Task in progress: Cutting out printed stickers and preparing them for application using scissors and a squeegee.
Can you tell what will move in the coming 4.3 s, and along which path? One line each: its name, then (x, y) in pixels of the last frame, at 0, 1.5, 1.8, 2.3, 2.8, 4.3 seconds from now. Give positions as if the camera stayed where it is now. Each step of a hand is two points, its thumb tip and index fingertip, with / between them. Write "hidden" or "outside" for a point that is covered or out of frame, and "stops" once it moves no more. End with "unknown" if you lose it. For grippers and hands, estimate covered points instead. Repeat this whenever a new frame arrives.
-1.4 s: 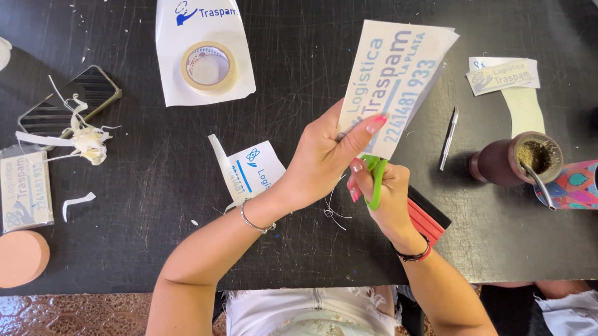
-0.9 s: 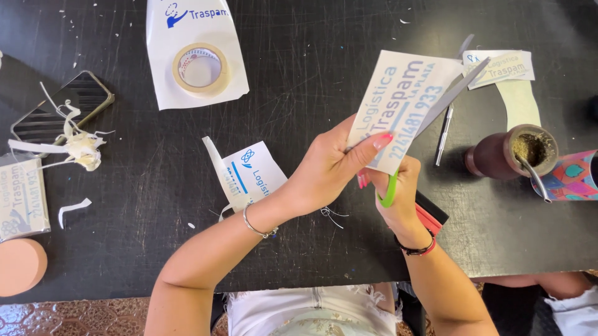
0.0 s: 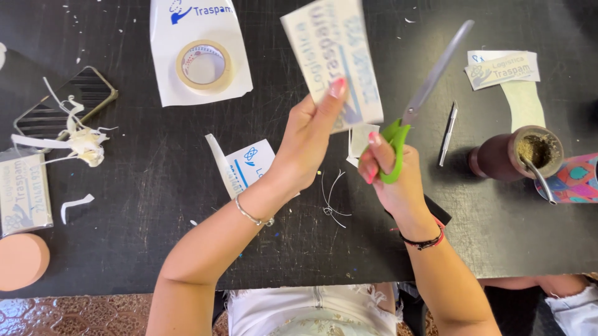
green-handled scissors: (409, 115) (367, 136) (367, 139) (369, 141) (369, 141) (383, 122)
tape-covered Traspam sticker: (334, 63) (319, 84) (320, 86) (320, 85) (320, 91) (333, 74)
left hand: (345, 86)/(365, 89) (357, 98)/(361, 95) (359, 100)/(363, 94) (362, 103)/(364, 96) (362, 104)/(366, 96) (336, 116)/(341, 101)
right hand: (374, 133)/(365, 160) (338, 162)/(336, 182) (340, 160)/(339, 185) (338, 165)/(343, 192) (340, 164)/(345, 192) (369, 129)/(360, 159)

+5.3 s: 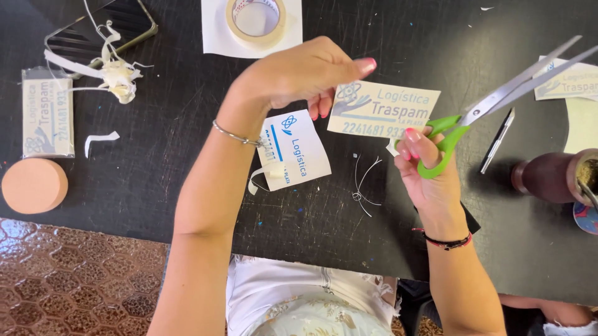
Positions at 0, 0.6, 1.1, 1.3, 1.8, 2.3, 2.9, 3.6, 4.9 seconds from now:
green-handled scissors: (474, 114) (492, 116) (499, 116) (503, 117) (506, 118) (507, 118) (511, 119) (461, 105) (441, 132)
tape-covered Traspam sticker: (383, 111) (398, 104) (404, 100) (408, 97) (411, 96) (412, 96) (415, 96) (413, 76) (346, 220)
left hand: (374, 67)/(326, 84) (350, 116)/(352, 114) (353, 117)/(352, 118) (352, 122)/(352, 121) (353, 113)/(352, 121) (356, 107)/(345, 118) (367, 93)/(344, 106) (362, 79)/(357, 102) (302, 221)/(313, 224)
right hand: (408, 131)/(423, 147) (419, 126)/(428, 141) (423, 127)/(432, 143) (426, 125)/(436, 145) (428, 124)/(438, 143) (429, 126)/(438, 146) (434, 124)/(441, 145) (436, 123)/(444, 139) (390, 227)/(387, 215)

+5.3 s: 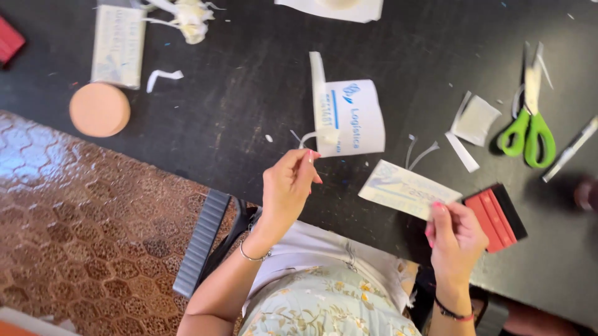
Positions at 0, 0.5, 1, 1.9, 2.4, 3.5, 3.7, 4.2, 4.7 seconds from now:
tape-covered Traspam sticker: (409, 190) (410, 186) (414, 185) (404, 202) (391, 212) (383, 210) stops
left hand: (311, 161)/(322, 164) outside/(377, 333) (338, 271)/(347, 277) (363, 202)/(362, 207) (356, 208)/(356, 220) (360, 205)/(355, 211) (363, 205)/(357, 211) (364, 207)/(358, 211) (358, 208)/(358, 211)
right hand: (438, 203)/(435, 205) (438, 202)/(434, 208) (442, 200)/(440, 205) (446, 220)/(449, 212) (362, 219)/(372, 213) (376, 226)/(382, 219) (386, 234)/(391, 228) (384, 232)/(389, 227) (390, 223)/(393, 226)

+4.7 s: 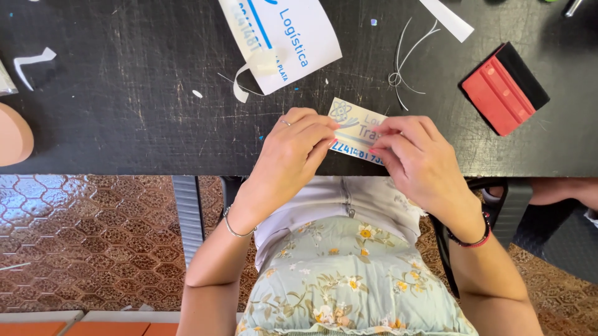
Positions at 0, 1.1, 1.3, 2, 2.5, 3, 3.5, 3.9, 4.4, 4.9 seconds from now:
tape-covered Traspam sticker: (364, 132) (366, 116) (367, 117) (367, 117) (367, 117) (368, 117) stops
left hand: (331, 139)/(332, 142) (375, 174)/(377, 147) (375, 173)/(377, 147) (375, 172)/(377, 146) (375, 173)/(377, 146) (375, 173)/(376, 146) (375, 172)/(377, 147) (378, 178)/(376, 147) (365, 185)/(362, 167) (342, 162)/(331, 125)
right hand: (376, 142)/(379, 145) (382, 112)/(392, 115) (383, 108)/(394, 112) (384, 104)/(393, 110) (386, 101)/(394, 107) (390, 102)/(396, 105) (390, 101)/(395, 104) (390, 123)/(389, 120) (380, 162)/(365, 135) (380, 160)/(370, 144)

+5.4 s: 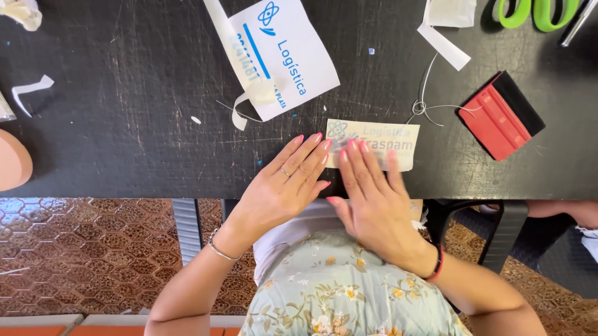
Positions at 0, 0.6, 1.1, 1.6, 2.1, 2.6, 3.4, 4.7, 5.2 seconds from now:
tape-covered Traspam sticker: (371, 145) (372, 145) (371, 146) (375, 148) (372, 154) (373, 155) (392, 153) (366, 152) (364, 150)
left hand: (333, 183)/(328, 151) (346, 189)/(345, 158) (348, 199)/(338, 157) (347, 201)/(337, 157) (335, 193)/(337, 168) (357, 203)/(347, 167) (320, 165)/(322, 135) (333, 156)/(332, 134) (348, 160)/(339, 133)
right hand: (331, 197)/(344, 154) (365, 192)/(369, 158) (401, 196)/(409, 159) (390, 184)/(385, 154) (390, 194)/(399, 166) (398, 187)/(393, 164) (347, 179)/(357, 150) (355, 168)/(354, 147) (399, 153)/(396, 128)

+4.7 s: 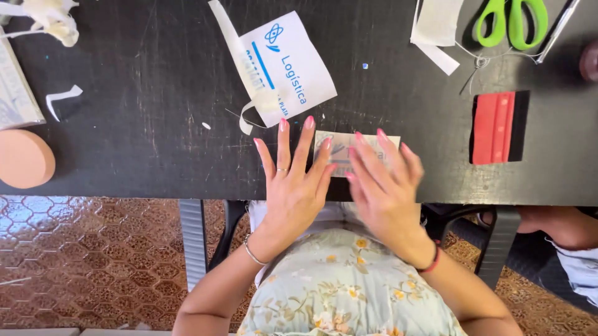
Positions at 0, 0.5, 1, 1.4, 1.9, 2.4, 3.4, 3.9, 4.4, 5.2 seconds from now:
tape-covered Traspam sticker: (356, 155) (355, 154) (353, 155) (353, 179) (311, 154) (30, 60) outside stops
white Logística sheet with tape strip: (285, 69) (285, 69) (285, 69) (285, 69) (285, 69) (285, 69) (285, 69) (285, 69) (289, 64) (327, 44)
left hand: (328, 161)/(327, 140) (342, 164)/(333, 139) (325, 162)/(327, 140) (336, 202)/(330, 168) (270, 164)/(267, 175) (1, 121)/(48, 146) outside (171, 95)/(178, 87) (246, 47)/(226, 34) (305, 80)/(298, 80)
right hand: (348, 172)/(347, 152) (389, 159)/(386, 136) (389, 163)/(388, 138) (357, 215)/(378, 182) (437, 165)/(428, 165) (417, 152)/(411, 146) (415, 151)/(407, 146) (436, 241)/(409, 250) outside/(429, 333) (378, 67)/(398, 26)

